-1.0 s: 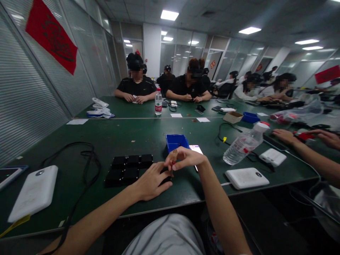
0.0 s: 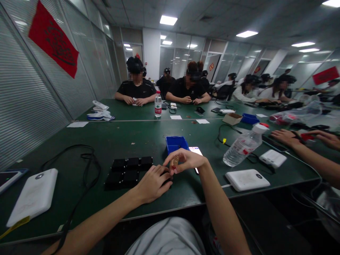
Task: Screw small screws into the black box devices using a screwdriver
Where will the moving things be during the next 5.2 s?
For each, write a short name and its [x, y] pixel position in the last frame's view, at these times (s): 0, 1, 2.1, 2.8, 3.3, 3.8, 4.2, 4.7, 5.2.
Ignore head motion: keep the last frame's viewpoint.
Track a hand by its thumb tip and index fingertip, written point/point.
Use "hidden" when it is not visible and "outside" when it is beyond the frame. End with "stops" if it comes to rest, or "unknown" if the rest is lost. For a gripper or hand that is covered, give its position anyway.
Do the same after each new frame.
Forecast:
small screwdriver with amber handle: [174, 166] [174, 167] [174, 166] [173, 166] [174, 165] [174, 167] [172, 167] [172, 163] [175, 152]
right hand: [175, 174]/[164, 166] [175, 175]/[164, 164] [174, 175]/[163, 164] [174, 172]/[167, 168] [173, 174]/[167, 167] [175, 176]/[163, 164] [173, 171]/[162, 163] [173, 169]/[164, 163] [174, 156]/[168, 149]

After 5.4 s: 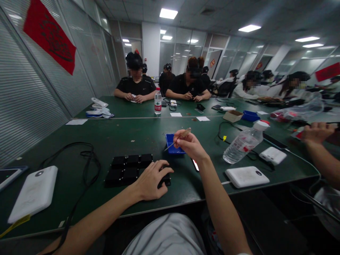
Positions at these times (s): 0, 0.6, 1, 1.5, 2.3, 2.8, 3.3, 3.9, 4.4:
small screwdriver with amber handle: [177, 140] [180, 133] [179, 136] [178, 143] [168, 157] [166, 160] [164, 160] [165, 157] [165, 164]
black box device: [164, 180] [165, 180] [167, 182] [169, 182] [171, 182] [171, 186] [169, 183] stops
left hand: [162, 183]/[173, 172] [164, 186]/[174, 172] [161, 189]/[176, 175] [164, 189]/[177, 174] [169, 193]/[177, 175] [163, 191]/[180, 178] [167, 187]/[176, 174] [170, 188]/[175, 173] [170, 188]/[175, 175]
right hand: [176, 141]/[176, 136] [187, 129]/[185, 129] [189, 134]/[185, 131] [178, 141]/[175, 138] [166, 157]/[166, 158] [168, 163]/[164, 162] [168, 162]/[164, 163] [165, 159]/[162, 158] [167, 166]/[162, 162]

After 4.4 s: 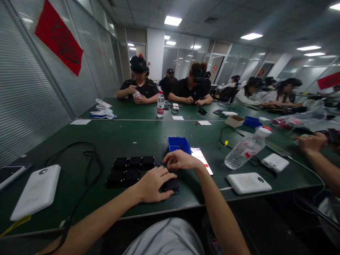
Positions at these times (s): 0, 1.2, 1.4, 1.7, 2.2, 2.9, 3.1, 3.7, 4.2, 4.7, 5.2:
small screwdriver with amber handle: [167, 167] [182, 177] stops
small screw: hidden hidden hidden hidden hidden hidden hidden [170, 150] [169, 171] stops
left hand: [171, 192]/[176, 178] [171, 191]/[177, 177] [171, 191]/[179, 177] [171, 191]/[179, 175] [170, 191]/[179, 176] [170, 191]/[179, 177] [171, 191]/[178, 176] [169, 181]/[174, 175] [165, 174]/[169, 175] stops
right hand: [168, 169]/[163, 165] [171, 147]/[171, 147] [173, 146]/[171, 144] [174, 152]/[172, 146] [175, 153]/[172, 149] [175, 154]/[170, 149] [175, 154]/[170, 148] [169, 154]/[173, 147] [171, 177]/[170, 162] [171, 178]/[169, 163] [173, 178]/[164, 166]

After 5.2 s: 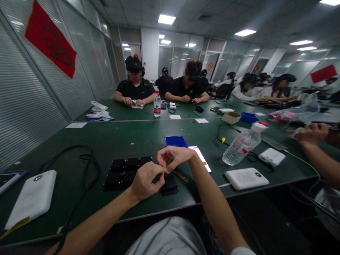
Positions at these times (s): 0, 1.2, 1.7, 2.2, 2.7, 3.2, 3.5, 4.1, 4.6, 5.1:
small screwdriver with amber handle: [180, 176] [180, 176] [180, 176] [178, 174] [183, 168] [185, 166] [180, 167] [180, 169] [178, 167] [176, 168]
left hand: [162, 173]/[166, 173] [168, 189]/[174, 171] [169, 188]/[174, 172] [166, 190]/[175, 174] [171, 192]/[173, 179] [173, 193]/[172, 180] [173, 194]/[171, 181] [173, 194]/[171, 181] [173, 194]/[171, 180] [172, 192]/[173, 177]
right hand: [171, 178]/[162, 166] [177, 181]/[171, 164] [176, 182]/[172, 165] [180, 181]/[179, 173] [184, 170]/[185, 165] [186, 160]/[188, 155] [182, 162]/[183, 156] [181, 164]/[184, 157] [180, 164]/[180, 156] [179, 163]/[174, 157]

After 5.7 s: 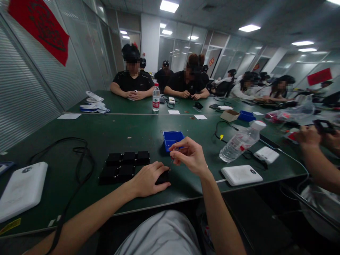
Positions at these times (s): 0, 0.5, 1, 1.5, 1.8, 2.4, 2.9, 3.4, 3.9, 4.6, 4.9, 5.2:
right hand: [170, 153]/[174, 148] [176, 149]/[176, 147] [181, 152]/[179, 149] [180, 151]/[175, 153] [179, 156]/[174, 152] [176, 151]/[171, 149] [176, 144]/[169, 144] [176, 149]/[172, 145] [176, 148]/[173, 145] [176, 145]/[169, 144] [175, 150]/[173, 147] [177, 144]/[170, 144]

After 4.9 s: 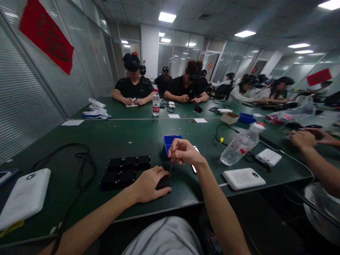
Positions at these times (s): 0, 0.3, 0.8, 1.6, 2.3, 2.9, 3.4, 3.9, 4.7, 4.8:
right hand: [174, 154]/[173, 151] [177, 148]/[170, 149] [176, 152]/[172, 150] [176, 150]/[167, 149] [174, 156]/[170, 153] [175, 158]/[172, 153] [174, 161]/[175, 153] [172, 159]/[176, 150] [172, 161]/[177, 151] [172, 161]/[177, 151]

